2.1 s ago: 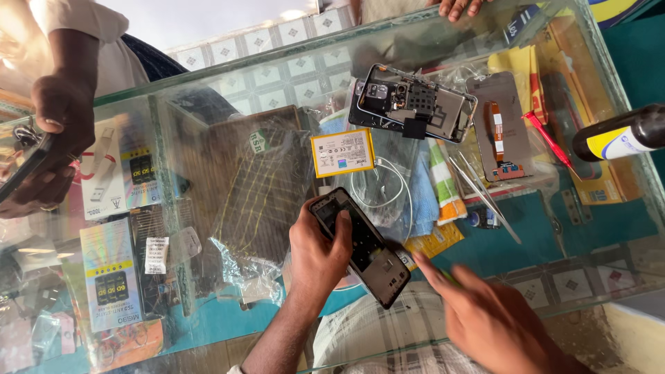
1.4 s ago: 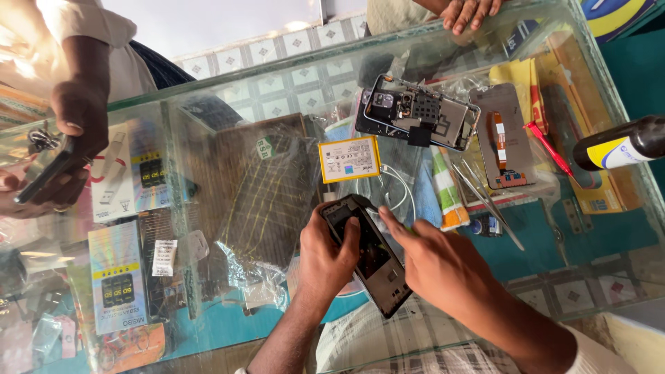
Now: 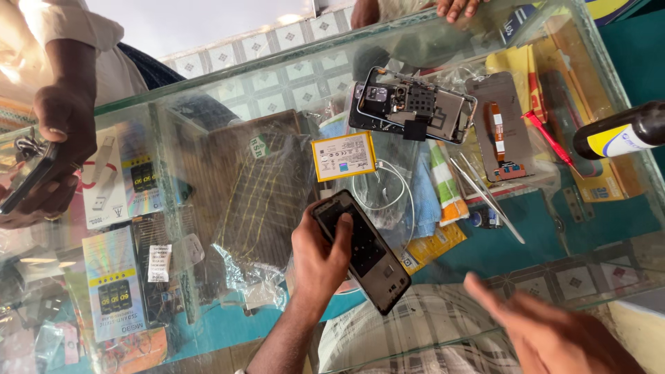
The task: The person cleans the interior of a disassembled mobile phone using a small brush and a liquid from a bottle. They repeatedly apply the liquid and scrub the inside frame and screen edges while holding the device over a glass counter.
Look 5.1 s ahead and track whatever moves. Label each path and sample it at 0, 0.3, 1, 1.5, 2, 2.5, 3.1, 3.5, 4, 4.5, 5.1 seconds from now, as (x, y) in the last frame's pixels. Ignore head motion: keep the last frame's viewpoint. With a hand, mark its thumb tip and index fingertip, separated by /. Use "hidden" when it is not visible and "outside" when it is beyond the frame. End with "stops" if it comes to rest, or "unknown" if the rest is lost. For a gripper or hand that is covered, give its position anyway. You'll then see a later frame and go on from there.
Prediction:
black phone frame: (362, 251) (345, 231) (343, 232) (339, 228) (342, 243) (357, 270) (360, 271) stops
green and black toothbrush: hidden hidden hidden (470, 267) (524, 253) stops
dark bottle with yellow and white label: (621, 134) (621, 134) (621, 134) (621, 134) (648, 133) (496, 242) (418, 228) (416, 229) (420, 230) (422, 231) (425, 248)
left hand: (346, 216)/(337, 204) (327, 215)/(310, 195) (328, 224)/(307, 203) (323, 220)/(298, 200) (318, 259)/(279, 235) (353, 279)/(335, 261) (363, 276)/(343, 261) stops
right hand: (515, 331)/(482, 281) (463, 340)/(425, 288) (449, 338)/(404, 295) (466, 295)/(447, 251) (606, 155)/outside (475, 254)/(480, 205) (412, 244)/(413, 199) (411, 244)/(410, 200) (412, 248)/(415, 199) (414, 248)/(416, 202) (420, 262)/(422, 216)

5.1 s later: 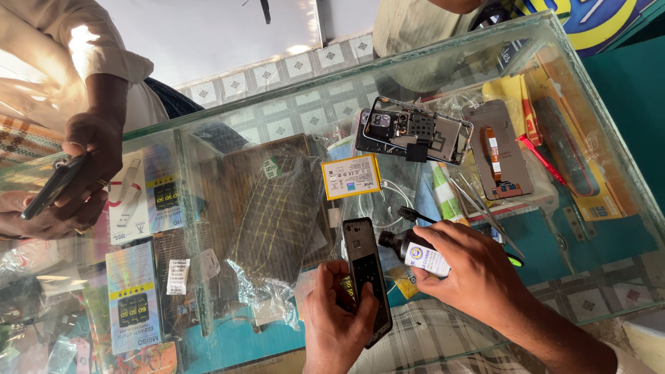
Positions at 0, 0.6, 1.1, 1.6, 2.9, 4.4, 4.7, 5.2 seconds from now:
black phone frame: (367, 279) (366, 279) (367, 280) (368, 281) (371, 280) (348, 268) stops
dark bottle with yellow and white label: (421, 253) (423, 268) (432, 283) (435, 295) (445, 327) (452, 340) (448, 341) (454, 333)
left hand: (370, 285)/(350, 271) (369, 286)/(349, 270) (369, 288)/(351, 272) (372, 288)/(352, 275) (373, 287)/(354, 274) (353, 281)/(332, 272) stops
right hand: (419, 270)/(419, 227) (423, 284)/(422, 242) (428, 300)/(428, 256) (433, 313)/(433, 270) (445, 348)/(442, 297) (451, 361)/(449, 307) (448, 361)/(444, 307) (452, 350)/(455, 301)

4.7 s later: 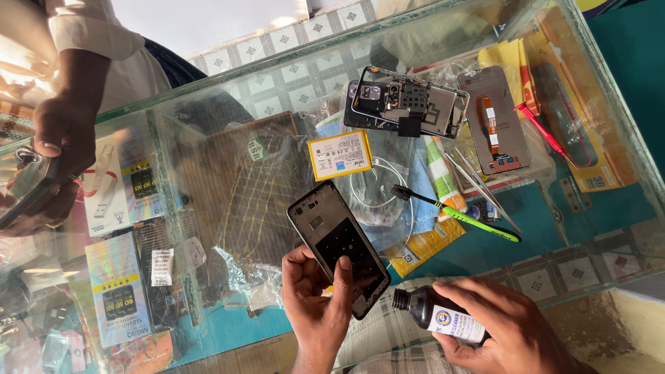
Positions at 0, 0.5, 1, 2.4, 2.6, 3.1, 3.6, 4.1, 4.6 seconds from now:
black phone frame: (339, 248) (338, 250) (336, 249) (338, 284) (340, 284) (349, 286) (351, 288) (352, 291) (354, 295)
dark bottle with yellow and white label: (444, 316) (449, 308) (463, 278) (603, 158) stops
thin metal scraper tool: (487, 191) (487, 191) (487, 191) (531, 203) (536, 203) (550, 203) (564, 203) (467, 266) (460, 298)
left hand: (345, 260)/(324, 254) (343, 261)/(320, 254) (338, 261)/(321, 254) (364, 279)/(327, 242) (365, 281)/(329, 245) (396, 304)/(330, 243) (375, 305)/(349, 245) (375, 302)/(369, 248) (408, 305)/(360, 251)
right hand: (443, 336)/(438, 282) (448, 325)/(449, 276) (457, 295)/(469, 248) (540, 194)/(557, 177) (637, 76)/(647, 60) (624, 46)/(621, 46) (546, 226)/(541, 210) (440, 249)/(441, 230) (432, 276)/(430, 264)

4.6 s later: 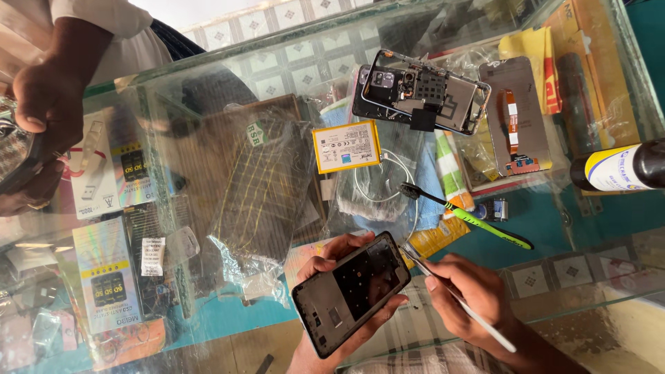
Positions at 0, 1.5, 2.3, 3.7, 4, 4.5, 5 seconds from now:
black phone frame: (351, 293) (352, 296) (352, 298) (353, 294) (351, 293) (350, 285) (299, 279)
thin metal scraper tool: (460, 301) (444, 319) (446, 306) (454, 304) (452, 302) (461, 300) (459, 307)
left hand: (406, 307)/(360, 248) (403, 298)/(340, 255) (407, 300)/(343, 260) (411, 307)/(365, 252) (409, 311)/(380, 257) (397, 306)/(365, 248) (310, 273)/(276, 236)
right hand: (433, 277)/(432, 264) (419, 288)/(416, 267) (420, 288)/(421, 273) (420, 284)/(428, 273) (417, 280)/(418, 265) (426, 276)/(428, 263) (416, 289)/(419, 272)

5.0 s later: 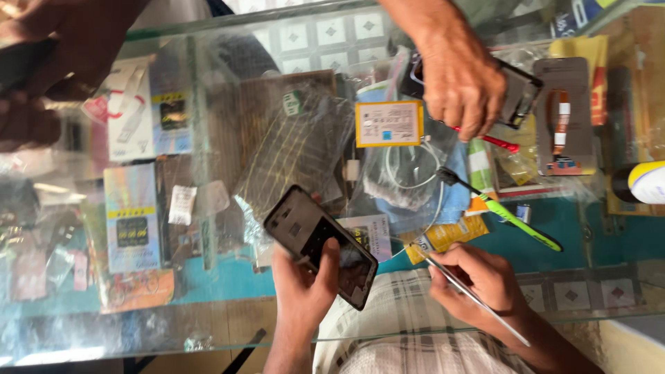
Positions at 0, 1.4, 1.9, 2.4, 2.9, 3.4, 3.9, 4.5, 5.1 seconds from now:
black phone frame: (321, 246) (356, 271) (357, 269) (357, 266) (357, 265) (360, 265) (376, 235) (367, 223) (377, 214)
thin metal scraper tool: (473, 296) (496, 363) (483, 363) (492, 361) (489, 361) (489, 357) (491, 300) (472, 281) (467, 308)
left hand: (332, 242)/(303, 203) (353, 269)/(303, 211) (354, 267)/(305, 208) (355, 264)/(305, 201) (355, 264)/(307, 200) (356, 262)/(312, 199) (369, 226)/(330, 156) (357, 210)/(322, 145) (369, 196)/(350, 130)
right hand: (431, 275)/(437, 259) (442, 328)/(440, 312) (434, 325)/(440, 319) (440, 325)/(440, 313) (437, 327)/(440, 316) (438, 322)/(436, 305) (434, 275)/(437, 262) (424, 262)/(428, 253) (423, 277)/(430, 267)

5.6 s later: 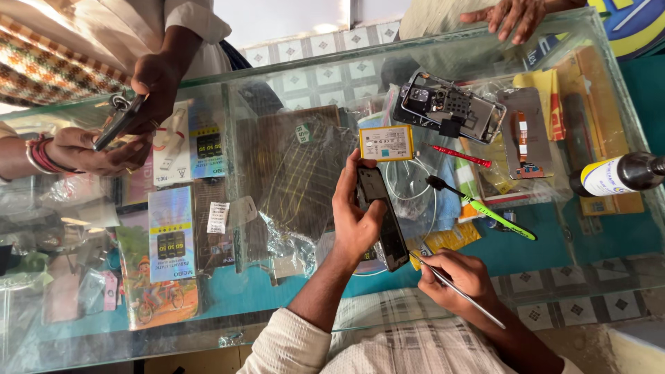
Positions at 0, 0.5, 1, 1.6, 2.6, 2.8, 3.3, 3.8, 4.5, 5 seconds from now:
black phone frame: (382, 217) (382, 217) (376, 205) (372, 186) (372, 188) stops
thin metal scraper tool: (459, 292) (456, 288) (456, 269) (445, 233) (447, 261) (441, 255) (442, 273) (432, 239) (433, 240) (422, 208)
left hand: (375, 203)/(359, 149) (375, 203)/(354, 147) (367, 189)/(351, 143) (364, 170)/(352, 124) (364, 171)/(356, 127) (364, 170)/(356, 126) (364, 170)/(358, 129) (363, 171)/(357, 128) (363, 172)/(353, 128) (363, 177)/(351, 131)
right hand: (423, 270)/(426, 259) (421, 269)/(425, 260) (415, 255)/(421, 247) (405, 217)/(409, 211) (408, 240)/(416, 233) (407, 241)/(415, 234) (406, 242)/(413, 238) (404, 228)/(408, 221) (403, 220)/(408, 215) (395, 193)/(402, 188)

